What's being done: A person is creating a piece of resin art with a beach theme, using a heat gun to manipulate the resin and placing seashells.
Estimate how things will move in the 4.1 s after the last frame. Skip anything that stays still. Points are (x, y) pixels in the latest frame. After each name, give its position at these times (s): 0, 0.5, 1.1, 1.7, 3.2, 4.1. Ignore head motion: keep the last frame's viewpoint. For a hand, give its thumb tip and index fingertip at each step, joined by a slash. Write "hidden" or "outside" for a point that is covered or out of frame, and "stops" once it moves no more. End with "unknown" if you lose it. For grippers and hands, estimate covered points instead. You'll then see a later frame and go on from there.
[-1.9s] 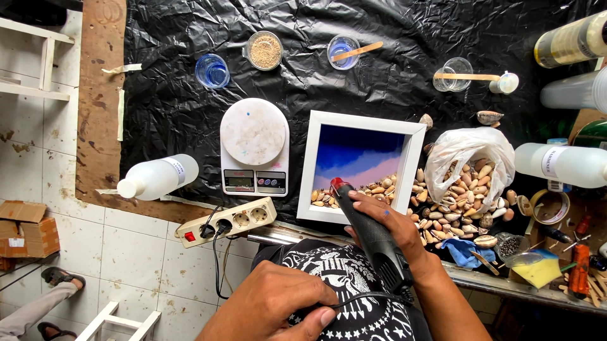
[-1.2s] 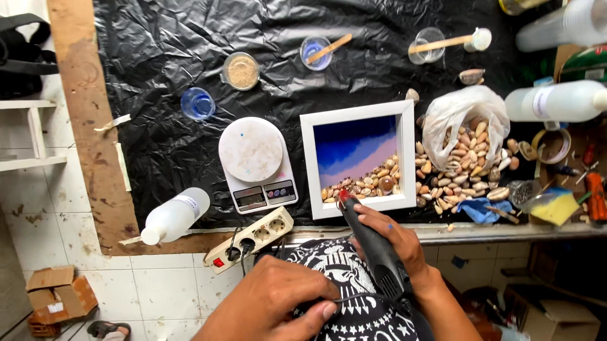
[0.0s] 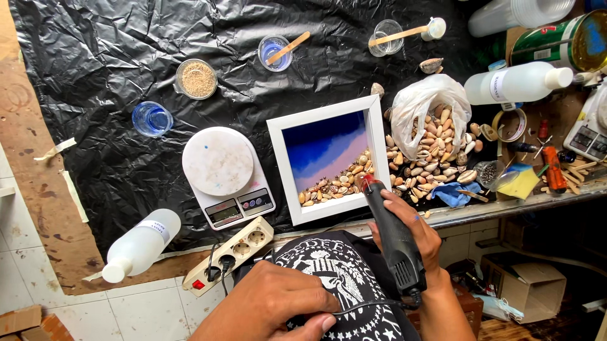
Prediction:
black heat gun with red nozzle: (395, 236) (387, 233) (386, 209) (387, 214) (381, 210) (399, 211)
left hand: (338, 314)/(329, 319) (336, 322)/(328, 323) (322, 308)/(314, 313) (330, 303)/(323, 308) (333, 302)/(325, 306) (343, 301)/(336, 305)
right hand: (368, 229)/(385, 205) (361, 227)/(378, 203) (362, 205)/(379, 180) (364, 211)/(380, 186) (356, 207)/(370, 182) (374, 206)/(393, 182)

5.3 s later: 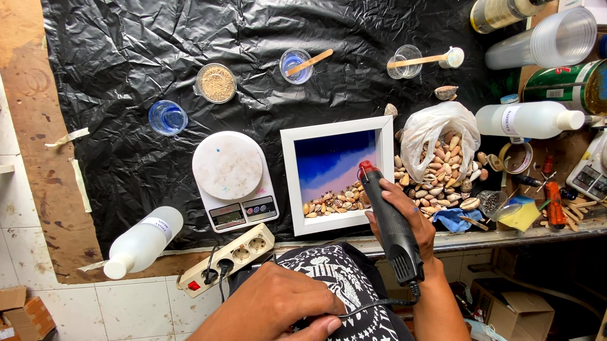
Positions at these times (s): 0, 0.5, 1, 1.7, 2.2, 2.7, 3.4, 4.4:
black heat gun with red nozzle: (392, 224) (387, 228) (367, 212) (361, 209) (360, 208) (384, 208) (357, 218) (361, 238)
left hand: (342, 317)/(334, 321) (339, 322)/(333, 323) (326, 315)/(321, 319) (320, 315)/(317, 317) (326, 317)/(320, 320) (335, 315)/(326, 321) (342, 327)/(337, 325) (337, 333)/(333, 333)
right hand: (369, 217)/(385, 195) (363, 219)/(379, 198) (346, 208)/(360, 185) (339, 205)/(351, 182) (339, 204)/(354, 181) (358, 203)/(379, 183) (333, 214)/(348, 190) (334, 230)/(349, 206)

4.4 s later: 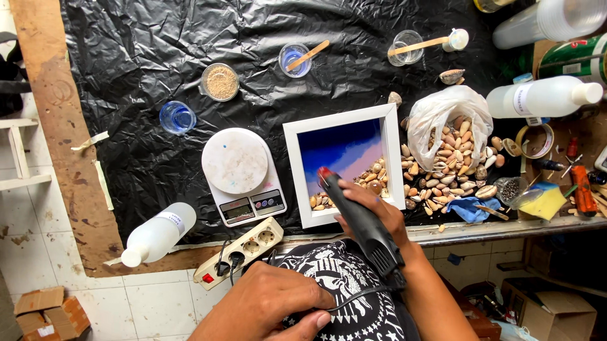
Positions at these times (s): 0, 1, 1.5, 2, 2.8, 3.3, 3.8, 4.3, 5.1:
black heat gun with red nozzle: (363, 224) (359, 240) (357, 224) (358, 230) (371, 223) (391, 234) (370, 237) (402, 284) (399, 258)
left hand: (330, 311)/(328, 312) (326, 314)/(325, 317) (322, 311)/(319, 314) (317, 310)/(316, 311) (320, 309)/(319, 312) (330, 319)/(323, 322) (330, 321)/(324, 323) (344, 334)/(342, 337) (338, 320)/(333, 323)
right hand: (336, 219)/(348, 193) (334, 236)/(344, 210) (332, 219)/(343, 194) (333, 226)/(341, 199) (346, 219)/(359, 193) (362, 229)/(382, 206) (347, 229)/(361, 205) (378, 278)/(407, 266) (375, 241)/(395, 234)

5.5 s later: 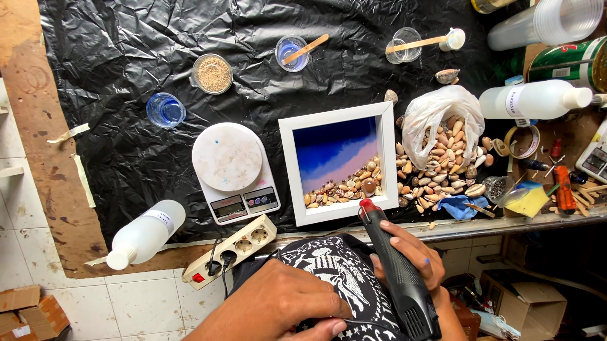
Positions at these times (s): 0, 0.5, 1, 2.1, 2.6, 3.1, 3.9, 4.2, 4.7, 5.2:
black heat gun with red nozzle: (398, 270) (388, 257) (417, 283) (392, 249) (385, 238) (414, 239) (407, 221) (404, 209) (401, 211) (382, 224)
left hand: (349, 322)/(341, 324) (348, 324)/(341, 326) (359, 337)/(348, 338) (354, 310)/(351, 316) (353, 309)/(349, 315) (356, 310)/(351, 314) (355, 312)/(346, 311) (354, 313)/(348, 313) (354, 309)/(348, 311) (346, 308)/(344, 312)
right hand: (372, 259)/(395, 243) (363, 246)/(383, 231) (388, 281)/(427, 278) (369, 241)/(390, 227) (363, 230)/(383, 215) (387, 226)/(411, 216) (383, 214)/(404, 199) (382, 204)/(401, 186) (377, 205)/(402, 187) (359, 219)/(378, 199)

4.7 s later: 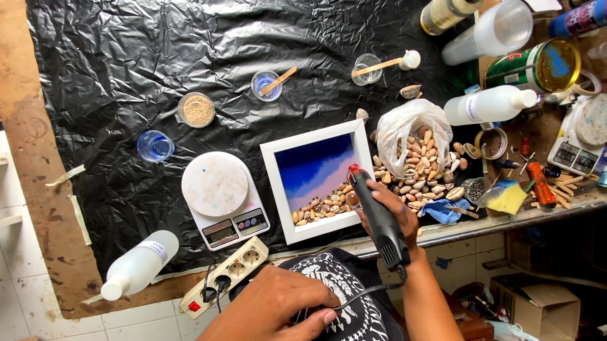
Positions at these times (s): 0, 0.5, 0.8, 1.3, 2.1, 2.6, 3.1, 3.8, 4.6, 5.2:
black heat gun with red nozzle: (379, 218) (363, 232) (363, 241) (367, 258) (356, 274) (384, 267) (380, 267) (390, 262) (391, 267) (375, 267)
left hand: (333, 310)/(329, 314) (324, 308)/(324, 314) (320, 311)/(317, 318) (317, 317)/(314, 321) (324, 320)/(324, 323) (325, 323)/(323, 325) (326, 321)/(319, 324) (324, 313)/(318, 320) (329, 321)/(320, 326) (327, 325)/(324, 329)
right hand: (358, 215)/(377, 195) (342, 229)/(356, 209) (341, 239)/(354, 217) (344, 253)/(359, 231) (329, 274)/(341, 249) (358, 263)/(376, 244) (357, 259)/(373, 240) (365, 256)/(382, 236) (367, 260)/(383, 239) (351, 266)/(363, 243)

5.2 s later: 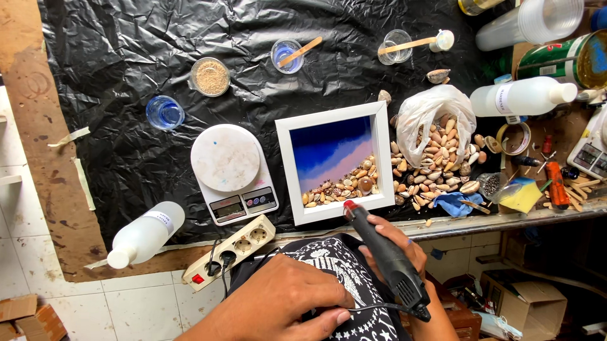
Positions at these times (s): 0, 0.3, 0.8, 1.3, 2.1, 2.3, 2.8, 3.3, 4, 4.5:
black heat gun with red nozzle: (389, 256) (379, 245) (368, 248) (385, 243) (426, 245) (430, 244) (437, 248) (429, 229) (409, 223) (423, 218)
left hand: (348, 312)/(343, 315) (344, 311)/(337, 314) (338, 311)/(337, 313) (339, 315)/(338, 316) (404, 337)/(397, 337) (405, 325)/(402, 325) (413, 303)/(408, 304) (398, 301)/(395, 302) (385, 294)/(375, 301) (386, 289)/(381, 295)
right hand: (363, 253)/(379, 231) (354, 245)/(368, 223) (343, 249)/(353, 224) (358, 245)/(372, 220) (402, 241)/(419, 219) (403, 241)/(419, 219) (406, 245)/(421, 218) (400, 229)/(417, 205) (381, 224)/(399, 201) (394, 216)/(414, 197)

